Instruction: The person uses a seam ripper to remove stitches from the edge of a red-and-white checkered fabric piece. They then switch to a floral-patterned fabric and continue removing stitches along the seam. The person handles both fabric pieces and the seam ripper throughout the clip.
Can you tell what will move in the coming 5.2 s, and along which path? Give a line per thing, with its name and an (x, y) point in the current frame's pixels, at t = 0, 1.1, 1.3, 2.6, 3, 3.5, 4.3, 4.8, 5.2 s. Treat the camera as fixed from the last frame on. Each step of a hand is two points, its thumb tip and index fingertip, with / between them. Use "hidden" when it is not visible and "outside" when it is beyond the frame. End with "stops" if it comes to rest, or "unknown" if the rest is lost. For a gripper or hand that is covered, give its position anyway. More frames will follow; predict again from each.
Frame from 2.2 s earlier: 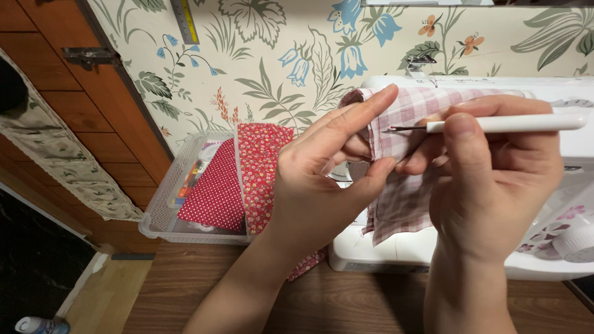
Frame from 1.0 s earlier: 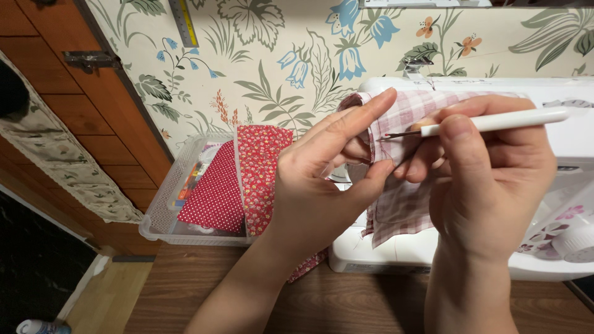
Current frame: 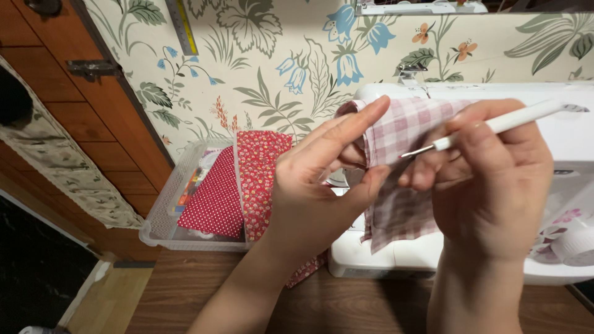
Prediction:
red-and-white checkered fabric: (401, 147) (400, 148) (405, 152) (403, 121) (405, 120) (406, 120) (403, 118) (408, 118) (409, 121)
white-handled seam ripper: (484, 128) (485, 130) (493, 129) (456, 134) (458, 132) (456, 132) (451, 133) (459, 130) (473, 130)
left hand: (386, 172)/(384, 108) (385, 168)/(379, 105) (388, 167)/(379, 113) (379, 161)/(365, 81) (378, 166)/(367, 91) (372, 164)/(370, 89) (371, 161)/(367, 94) (371, 165)/(373, 97) (373, 167)/(374, 98)
right hand: (470, 121)/(459, 129) (471, 127)/(458, 137) (472, 126)/(462, 130) (433, 126)/(434, 129) (430, 125)/(435, 125) (429, 126)/(433, 126) (427, 131)/(423, 132) (438, 124)/(437, 125) (453, 125)/(440, 135)

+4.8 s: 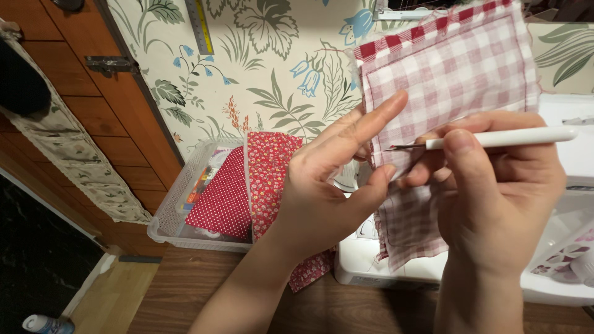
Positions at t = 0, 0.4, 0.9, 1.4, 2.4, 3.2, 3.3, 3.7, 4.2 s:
white-handled seam ripper: (483, 140) (498, 141) (483, 142) (489, 136) (479, 139) (473, 140) (471, 142) (484, 150) (477, 144)
left hand: (387, 172)/(394, 102) (389, 174)/(395, 103) (392, 174)/(398, 108) (392, 168)/(398, 101) (388, 164)/(395, 102) (385, 163)/(388, 110) (384, 165)/(387, 112) (380, 161)/(385, 111) (384, 164)/(390, 112)
right hand: (461, 133)/(459, 133) (477, 135)/(463, 145) (462, 134)/(452, 141) (469, 130)/(465, 132) (453, 133)/(458, 128) (451, 137)/(451, 130) (449, 137)/(453, 127) (467, 146)/(457, 145) (447, 138)/(452, 135)

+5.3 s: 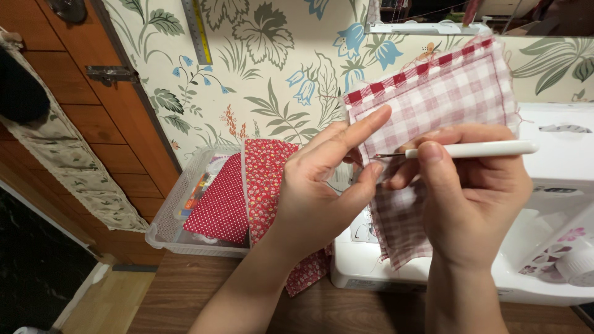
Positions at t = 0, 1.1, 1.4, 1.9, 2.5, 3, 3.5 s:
red-and-white checkered fabric: (415, 136) (415, 138) (414, 142) (418, 139) (419, 147) (420, 139) (424, 154)
white-handled seam ripper: (458, 150) (446, 158) (466, 159) (465, 149) (468, 163) (472, 150) (505, 188)
left hand: (376, 168)/(382, 115) (374, 173)/(382, 114) (379, 173)/(382, 112) (382, 172)/(385, 116) (383, 175)/(386, 117) (384, 174)/(387, 120) (372, 180)/(376, 133)
right hand: (432, 148)/(440, 140) (425, 158)/(426, 155) (445, 159)/(441, 165) (439, 148)/(447, 138) (444, 160)/(443, 170) (448, 145)/(451, 144) (503, 188)/(479, 189)

